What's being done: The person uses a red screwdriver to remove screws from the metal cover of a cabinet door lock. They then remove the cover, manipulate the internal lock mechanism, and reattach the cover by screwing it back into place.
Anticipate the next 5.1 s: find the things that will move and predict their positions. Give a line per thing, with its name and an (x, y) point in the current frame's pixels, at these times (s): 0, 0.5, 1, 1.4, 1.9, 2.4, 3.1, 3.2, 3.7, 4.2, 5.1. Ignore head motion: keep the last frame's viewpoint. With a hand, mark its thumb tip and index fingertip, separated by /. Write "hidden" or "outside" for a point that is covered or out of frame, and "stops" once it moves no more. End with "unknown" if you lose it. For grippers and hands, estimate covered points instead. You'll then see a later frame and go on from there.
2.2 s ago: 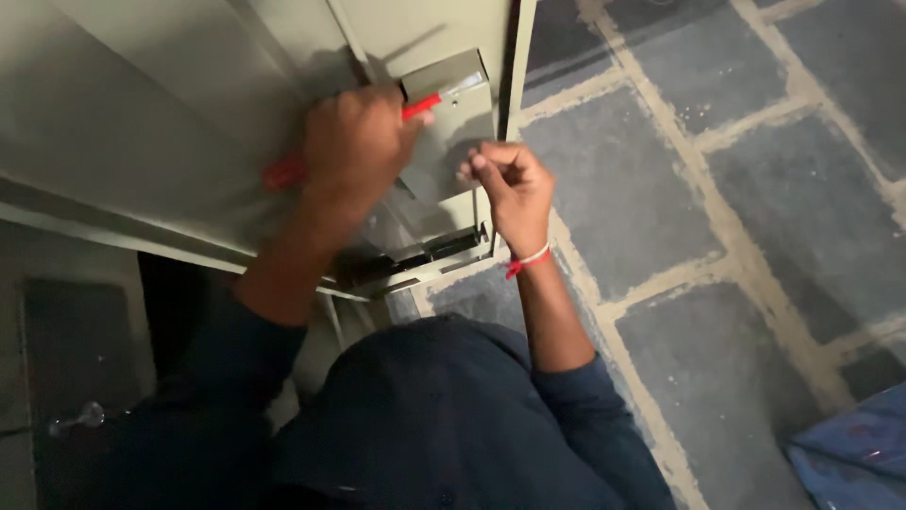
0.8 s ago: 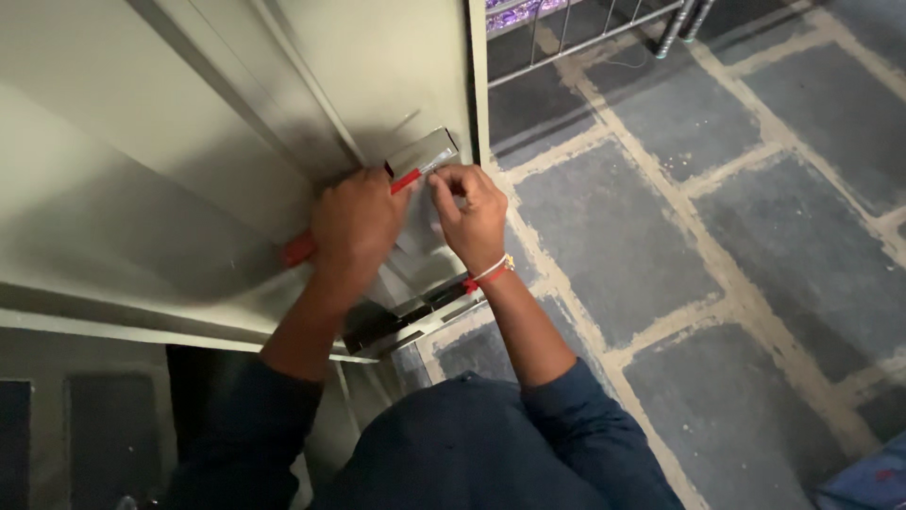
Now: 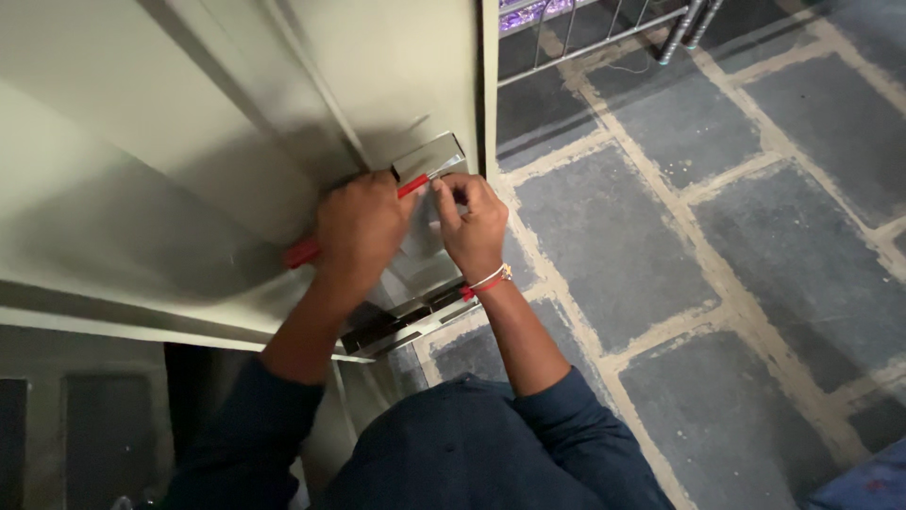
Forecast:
red screwdriver: (377, 208) (376, 210) (378, 208) (378, 208) (378, 208) (378, 208) (377, 217) (388, 244) (458, 334) (463, 362) (435, 280)
small metal screw: (435, 180) (440, 178) (440, 178) (440, 179) hidden hidden hidden hidden hidden hidden (472, 268)
left hand: (419, 194)/(387, 197) (421, 189)/(389, 194) (420, 187)/(390, 192) (421, 190)/(391, 192) (417, 189)/(389, 191) (419, 190)/(390, 193) (409, 202)/(392, 191) (416, 225)/(410, 206) (451, 290)/(485, 298) (452, 323)/(483, 320) (423, 243)/(427, 255)
right hand: (437, 181)/(446, 182) (438, 185)/(445, 180) (442, 174)/(447, 191) (442, 185)/(453, 179) (446, 170)/(444, 189) (444, 171)/(448, 184) (462, 189)/(458, 219) (468, 221)/(469, 231) (475, 338)/(465, 312) (479, 360)/(477, 349) (476, 266)/(477, 263)

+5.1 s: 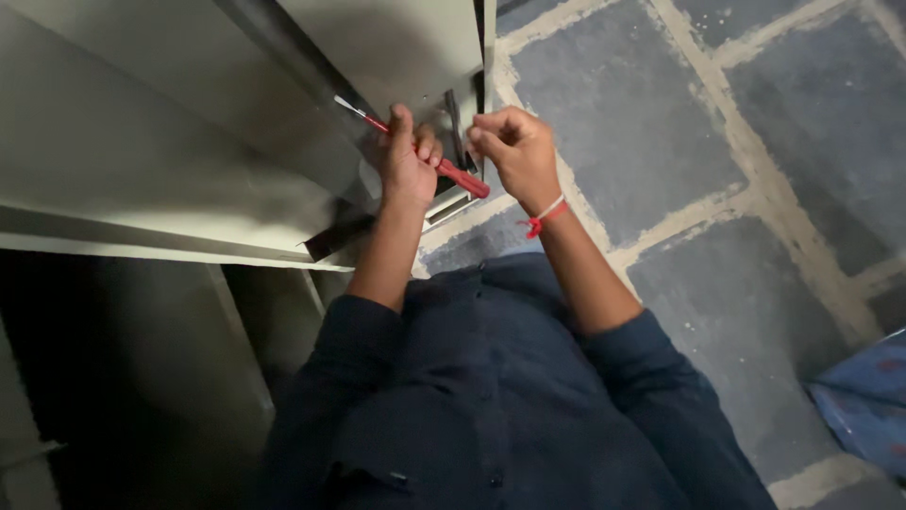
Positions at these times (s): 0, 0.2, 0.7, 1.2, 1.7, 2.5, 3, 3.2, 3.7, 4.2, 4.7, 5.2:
red screwdriver: (416, 150) (405, 153) (404, 155) (415, 166) (416, 170) (417, 171) (411, 163) (409, 162) (407, 158) (417, 170) stops
small metal screw: (469, 132) (443, 120) (414, 112) hidden hidden hidden hidden hidden hidden hidden hidden hidden
left hand: (394, 91)/(403, 114) (382, 96)/(395, 117) (371, 105)/(406, 107) (410, 111)/(411, 126) (413, 121)/(418, 126) (411, 125)/(418, 132) (417, 113)/(421, 134) (416, 106)/(418, 128) (418, 105)/(419, 108) (422, 106)/(427, 124) (421, 98)/(425, 122) (418, 103)/(432, 119)
right hand: (474, 129)/(475, 124) (446, 123)/(449, 119) (420, 115)/(419, 110) (424, 115)/(426, 111) (429, 122)/(431, 123) (433, 121)/(429, 126) (429, 116)/(433, 119) (429, 114)/(437, 116) (435, 108)/(431, 126) (431, 104)/(434, 111) (432, 96)/(426, 107) (431, 103)/(415, 120)

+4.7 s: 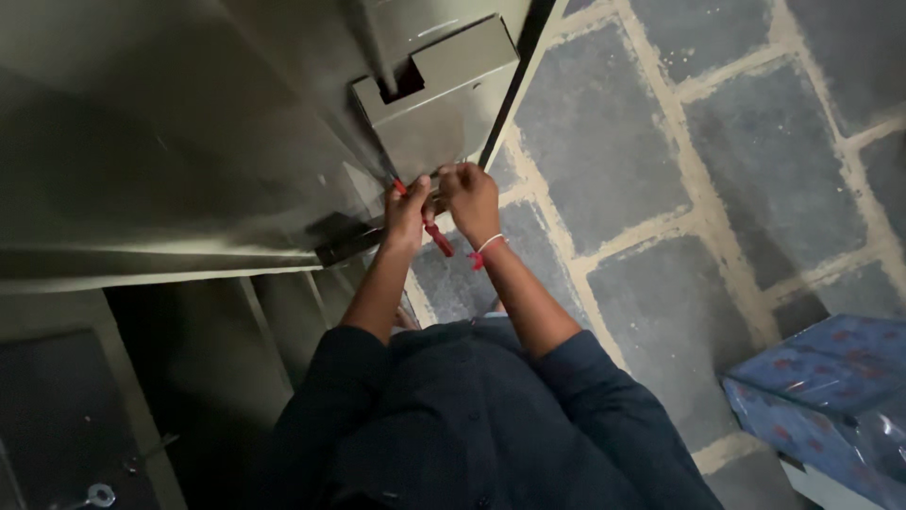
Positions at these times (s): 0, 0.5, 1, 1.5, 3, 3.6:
red screwdriver: (420, 215) (420, 218) (425, 245) (477, 239) stops
left hand: (431, 159)/(432, 176) (428, 162)/(437, 173) (420, 186)/(436, 193) (463, 205)/(468, 194) (467, 184)/(467, 185) (474, 186)/(469, 191)
right hand: (440, 160)/(434, 165) (438, 161)/(424, 173) (438, 162)/(422, 182) (487, 280)/(491, 265) (492, 263)/(492, 259) (483, 264)/(494, 247)

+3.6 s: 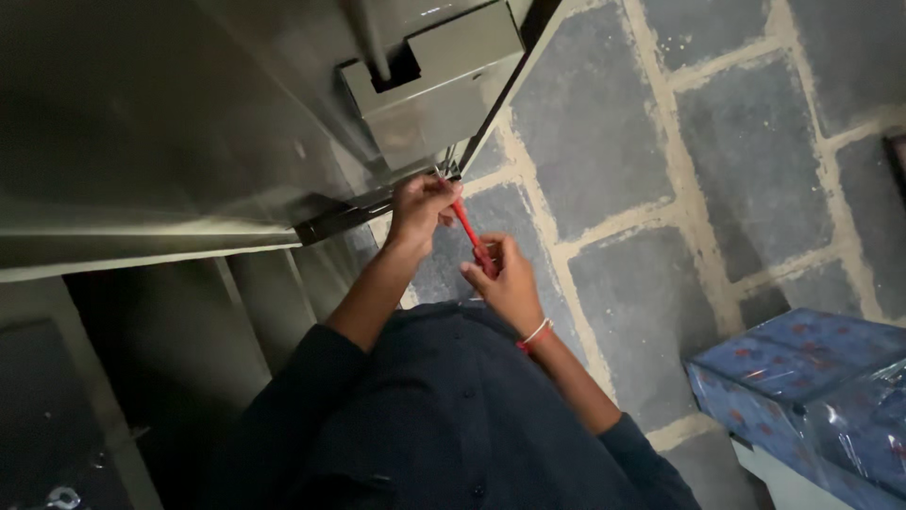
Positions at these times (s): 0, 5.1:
red screwdriver: (469, 231) (450, 220)
right hand: (469, 254)/(481, 237) (461, 249)/(458, 242)

